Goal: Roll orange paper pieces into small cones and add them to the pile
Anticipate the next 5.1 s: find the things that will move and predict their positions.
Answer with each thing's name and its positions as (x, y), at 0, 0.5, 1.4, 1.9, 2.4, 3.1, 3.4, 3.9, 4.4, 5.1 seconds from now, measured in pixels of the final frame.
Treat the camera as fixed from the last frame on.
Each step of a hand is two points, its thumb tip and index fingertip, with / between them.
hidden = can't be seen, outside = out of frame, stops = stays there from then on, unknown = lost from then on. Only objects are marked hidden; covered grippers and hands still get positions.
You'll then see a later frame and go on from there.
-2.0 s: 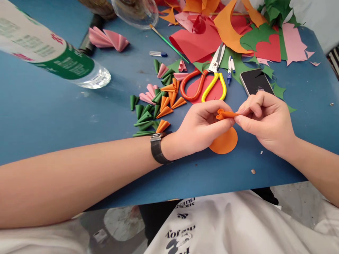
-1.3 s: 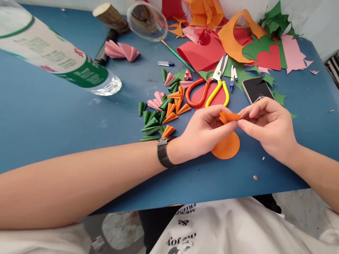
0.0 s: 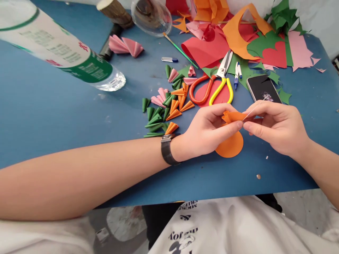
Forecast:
rolled orange paper cone: (233, 116) (234, 119) (234, 123) (232, 123) (231, 127) (232, 126) (232, 124) (235, 120) (235, 119) (235, 122)
thin metal needle: hidden (254, 114) hidden hidden hidden hidden hidden hidden hidden (261, 121)
left hand: (256, 129)/(239, 126) (254, 132)/(240, 129) (250, 135)/(242, 132) (239, 128)/(239, 131) (238, 128)/(241, 133) (238, 130)/(241, 133) (241, 129)/(240, 132) (243, 128)/(242, 130) (241, 127)/(238, 126) (241, 131)/(241, 133)
right hand: (241, 126)/(244, 122) (238, 126)/(244, 125) (237, 135)/(248, 131) (242, 127)/(246, 130) (242, 130)/(251, 135) (239, 129)/(243, 133) (242, 128)/(244, 132) (243, 124)/(243, 129) (240, 122)/(242, 124) (243, 130)/(253, 136)

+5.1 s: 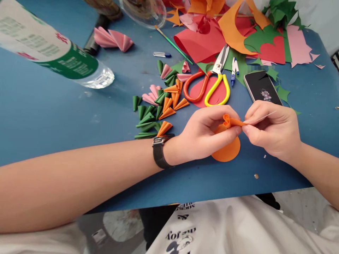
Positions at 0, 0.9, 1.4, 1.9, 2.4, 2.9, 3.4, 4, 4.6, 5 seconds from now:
rolled orange paper cone: (232, 121) (232, 122) (233, 131) (229, 125) (231, 126) (230, 125) (233, 122) (235, 119) (239, 115) (237, 117)
thin metal needle: (260, 119) (260, 123) (260, 126) hidden hidden hidden hidden hidden (253, 116) (256, 115)
left hand: (239, 130)/(239, 132) (236, 128)/(238, 132) (238, 133)/(241, 139) (236, 132)/(236, 135) (238, 132)/(239, 134) (235, 131)/(237, 134) (238, 130)/(237, 126) (245, 132)/(221, 117) (249, 137)/(230, 126) (245, 131)/(229, 125)
right hand: (240, 129)/(251, 136) (241, 128)/(244, 132) (242, 133)/(254, 139) (240, 131)/(241, 135) (241, 129)/(246, 134) (238, 130)/(238, 133) (238, 128)/(243, 135) (238, 127)/(242, 133) (238, 126)/(236, 126) (239, 125)/(236, 128)

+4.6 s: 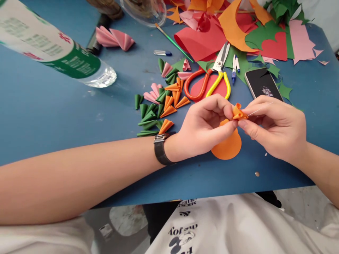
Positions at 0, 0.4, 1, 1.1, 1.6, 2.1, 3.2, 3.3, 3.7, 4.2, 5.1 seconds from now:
left hand: (249, 134)/(230, 124) (245, 128)/(229, 123) (250, 133)/(228, 120) (252, 135)/(229, 121) (250, 132)/(232, 121) (250, 133)/(236, 124) (248, 138)/(238, 126) (247, 137)/(238, 126) (245, 127)/(237, 121) (242, 128)/(241, 125) (247, 132)/(239, 122)
right hand: (238, 124)/(236, 124) (239, 123)/(236, 125) (241, 120)/(240, 124) (239, 120)/(243, 126) (237, 121)/(244, 127) (240, 120)/(244, 130) (237, 123)/(244, 133) (237, 123)/(244, 132) (236, 122)/(241, 127) (240, 124)/(246, 127) (243, 119)/(247, 129)

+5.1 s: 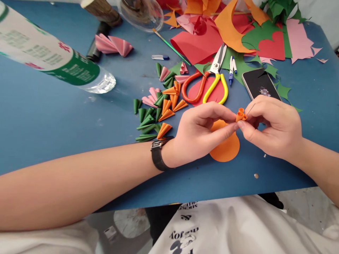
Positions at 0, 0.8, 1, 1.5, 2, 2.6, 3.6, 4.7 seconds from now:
rolled orange paper cone: (241, 115) (241, 112) (242, 115) (239, 118) (239, 121) (240, 126) (248, 142) (239, 137)
left hand: (244, 135)/(237, 124) (241, 125)/(235, 123) (242, 126)/(235, 126) (233, 128)/(234, 129) (230, 132)/(240, 133) (235, 131)/(233, 135) (244, 142)/(246, 140) (237, 136)/(239, 137)
right hand: (241, 121)/(245, 131) (238, 120)/(236, 115) (238, 122)/(238, 124) (239, 122)/(237, 127) (233, 126)/(237, 131) (231, 132)/(241, 133) (261, 107)/(252, 115) (236, 137)/(237, 147)

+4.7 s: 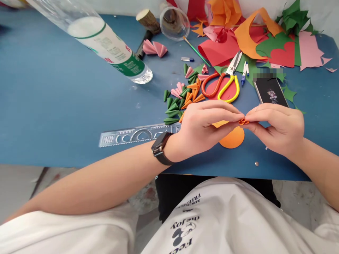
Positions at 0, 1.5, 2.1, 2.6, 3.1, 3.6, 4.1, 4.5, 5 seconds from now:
rolled orange paper cone: (243, 122) (238, 117) (234, 120) (203, 83) (195, 82) (187, 82) stops
orange paper circle: (221, 123) (221, 123) (221, 123) (221, 123) (221, 123) (219, 119) (241, 127) (234, 129) (227, 130)
thin metal needle: hidden (250, 106) (249, 108) (252, 115) hidden hidden hidden (248, 111) (248, 111)
left hand: (241, 124)/(243, 124) (238, 118)/(239, 119) (236, 122)/(233, 123) (203, 90)/(205, 83) (199, 81)/(192, 83) (227, 115)/(219, 116) (232, 117)/(240, 109) (224, 126)/(238, 125) (223, 133)/(227, 137)
right hand: (241, 125)/(241, 131) (239, 121)/(238, 117) (238, 120)/(237, 121) (248, 118)/(245, 116) (230, 134)/(223, 108) (231, 124)/(230, 122) (255, 122)/(239, 111) (253, 124)/(238, 124) (241, 139)/(242, 139)

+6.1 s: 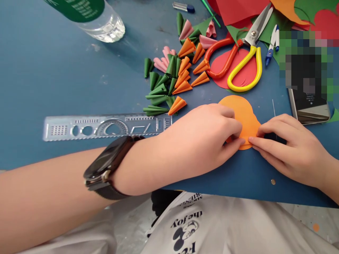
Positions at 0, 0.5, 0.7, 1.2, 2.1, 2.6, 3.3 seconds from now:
left hand: (238, 137)/(228, 146) (235, 130)/(229, 136) (235, 130)/(228, 135) (235, 131)/(228, 137) (235, 130)/(230, 138) (235, 131)/(231, 138) (233, 136)/(228, 137)
right hand: (260, 143)/(251, 141) (258, 145)/(250, 141) (259, 146)/(250, 141) (258, 146)/(249, 142) (259, 147)/(248, 142) (259, 149)/(250, 149) (261, 150)/(256, 151)

